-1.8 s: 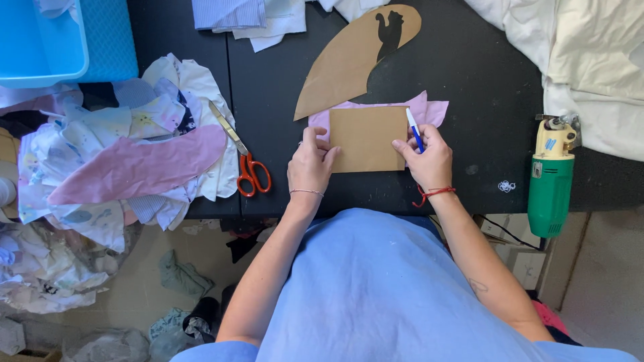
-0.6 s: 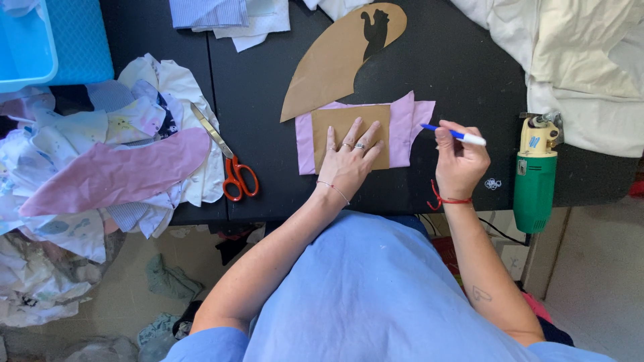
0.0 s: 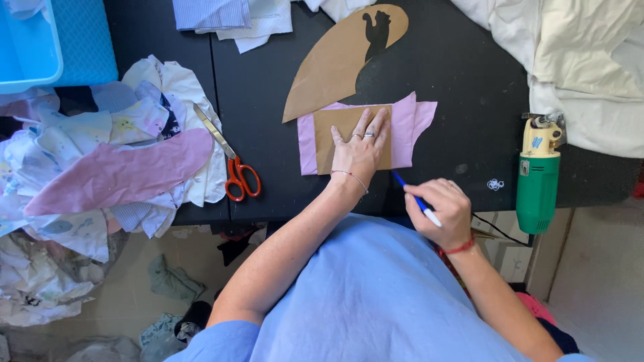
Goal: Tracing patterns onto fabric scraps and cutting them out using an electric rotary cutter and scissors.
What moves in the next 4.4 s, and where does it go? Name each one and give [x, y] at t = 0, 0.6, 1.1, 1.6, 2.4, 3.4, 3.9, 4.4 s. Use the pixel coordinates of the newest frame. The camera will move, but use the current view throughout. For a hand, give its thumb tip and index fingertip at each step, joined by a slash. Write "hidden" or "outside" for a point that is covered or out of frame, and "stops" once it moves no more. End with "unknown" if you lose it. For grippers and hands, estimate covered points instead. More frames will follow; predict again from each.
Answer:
square brown cardboard template: [352, 137] [357, 131] [345, 132] [354, 140] [232, 73] stops
blue pen with white cap: [417, 199] [326, 134] [347, 78] [388, 101] [485, 157] stops
green electric rotary cutter: [539, 176] [539, 176] [539, 176] [539, 176] [535, 168] [334, 233] [322, 223] [321, 218]
pink fabric piece: [401, 136] [401, 136] [401, 136] [401, 136] [401, 136] [401, 136] [297, 137] [291, 137]
left hand: [369, 149]/[388, 122] [362, 181]/[373, 163] [351, 172]/[362, 148] [335, 161]/[328, 120] [195, 115]/[161, 85] [302, 179]/[294, 172] [293, 167]/[288, 168] [289, 167]/[284, 170]
right hand: [404, 192]/[402, 189] [316, 149]/[315, 144] [328, 87]/[326, 84] [369, 101]/[367, 97] [507, 187]/[554, 172] [307, 241]/[340, 221] [295, 224]/[325, 219] [294, 218]/[324, 211]

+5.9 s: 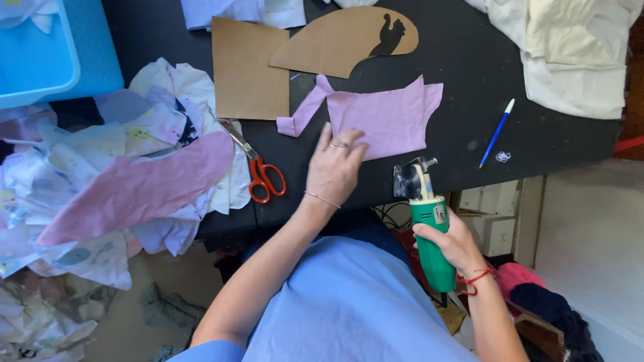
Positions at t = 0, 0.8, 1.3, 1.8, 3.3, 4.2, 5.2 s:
green electric rotary cutter: [429, 221] [438, 182] [436, 158] [433, 136] [446, 98] [404, 90] [520, 122]
pink fabric piece: [380, 119] [378, 119] [368, 119] [365, 120] [352, 129] [343, 133] [354, 133]
left hand: [362, 153]/[366, 147] [396, 173]/[403, 149] [394, 172]/[401, 149] [394, 172]/[400, 149] [395, 152]/[401, 134] [394, 150]/[401, 133] [392, 141]/[399, 133]
right hand: [404, 231]/[416, 218] [417, 186]/[432, 175] [405, 164]/[421, 154] [398, 142]/[416, 135] [457, 118]/[438, 95] [408, 118]/[398, 88] [507, 145]/[518, 111]

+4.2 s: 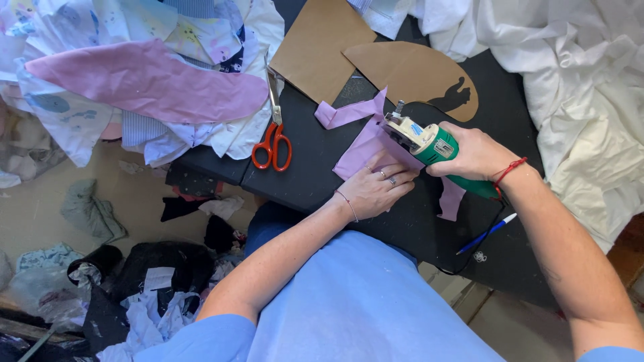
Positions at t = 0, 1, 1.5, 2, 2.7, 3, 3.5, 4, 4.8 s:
green electric rotary cutter: [439, 149] [519, 236] [532, 263] [518, 276] stops
pink fabric piece: [366, 151] [379, 156] [394, 174] [394, 174] [379, 136] [326, 115] [147, 83] stops
pink fabric offcuts: [350, 111] [350, 111] [458, 191] [387, 130] outside outside hidden hidden hidden
left hand: [399, 193]/[414, 183] [403, 184]/[413, 182] [449, 181]/[449, 172] [381, 119]/[381, 120] outside outside outside outside outside/[226, 359]
right hand: [428, 173]/[434, 144] [495, 247]/[519, 225] [499, 262]/[540, 278] [516, 219]/[543, 215] [402, 136]/[418, 132] [337, 115]/[352, 104] [157, 51]/[161, 5] [381, 121]/[392, 105] [243, 245]/[231, 244]

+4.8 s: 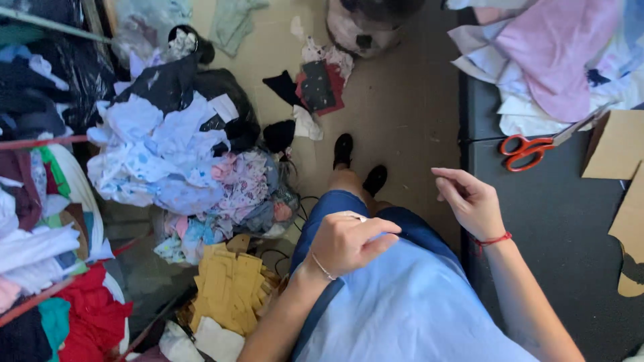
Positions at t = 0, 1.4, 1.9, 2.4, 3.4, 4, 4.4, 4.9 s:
white fabric scrap with pink print: [332, 60] [332, 60] [329, 58] [329, 63] [577, 224] [641, 263] [614, 255] outside
plain white fabric scrap: hidden hidden hidden hidden [549, 126] [631, 155] [626, 153] outside
right hand: [438, 180]/[432, 170] [345, 106]/[349, 104] [338, 58]/[327, 48] [337, 69]/[340, 61] [594, 271]/[634, 263] [566, 302]/[572, 298] [566, 298]/[574, 295] outside

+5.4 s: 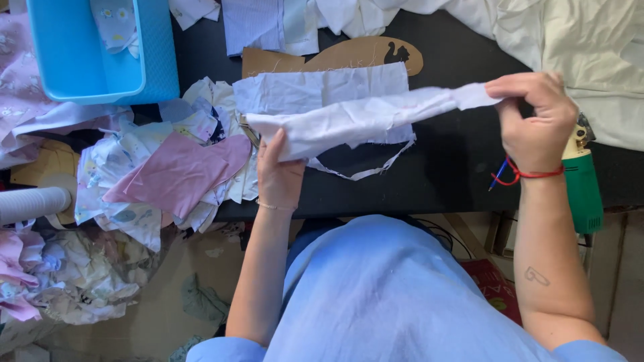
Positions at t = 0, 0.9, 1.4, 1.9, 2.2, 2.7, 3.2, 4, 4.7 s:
square brown cardboard template: [269, 62] [269, 62] [269, 62] [269, 62] [269, 62] [269, 62] [269, 62] [261, 118] [190, 94]
white fabric scrap with pink print: [367, 116] [387, 153] [392, 140] [401, 136] [398, 134] [421, 92] [400, 154] [397, 155] [410, 125]
plain white fabric scrap: [322, 88] [322, 88] [322, 88] [322, 88] [322, 88] [316, 71] [322, 85] stops
left hand: [282, 135]/[279, 120] [387, 152]/[389, 139] [346, 136]/[339, 132] [358, 145]/[343, 148] [365, 158]/[357, 159] [335, 117]/[325, 91] [294, 137]/[302, 136] [246, 120]/[237, 111] [153, 116]/[143, 117]
right hand: [502, 85]/[490, 95] [388, 162]/[401, 150] [409, 147]/[422, 134] [367, 184]/[378, 155] [395, 167]/[384, 150] [444, 97]/[440, 89] [418, 198]/[404, 191] [437, 160]/[434, 149] [427, 159]/[426, 146]

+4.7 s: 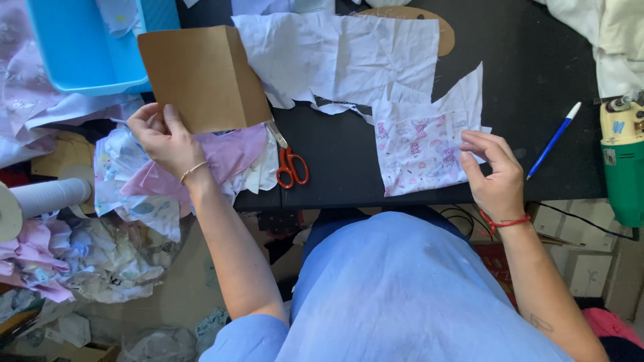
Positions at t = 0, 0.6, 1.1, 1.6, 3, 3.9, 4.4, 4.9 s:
square brown cardboard template: [201, 80] [440, 169] [431, 156] [427, 153] [420, 164] [418, 160] [422, 160] [363, 115]
blue pen with white cap: [553, 140] [553, 140] [553, 140] [553, 140] [449, 128] [507, 145] [535, 187] [539, 134]
left hand: [164, 107]/[154, 109] [394, 138]/[395, 134] [371, 123]/[379, 112] [418, 183]/[432, 169] [444, 176]/[451, 156] [443, 177]/[455, 140] [453, 196]/[460, 137] [363, 152]/[358, 136]
right hand: [464, 150]/[464, 136] [537, 150]/[486, 102] [459, 162]/[479, 137] [445, 165]/[466, 140] [416, 131]/[415, 126] [480, 138]/[479, 133] [502, 184]/[504, 186] [611, 164]/outside

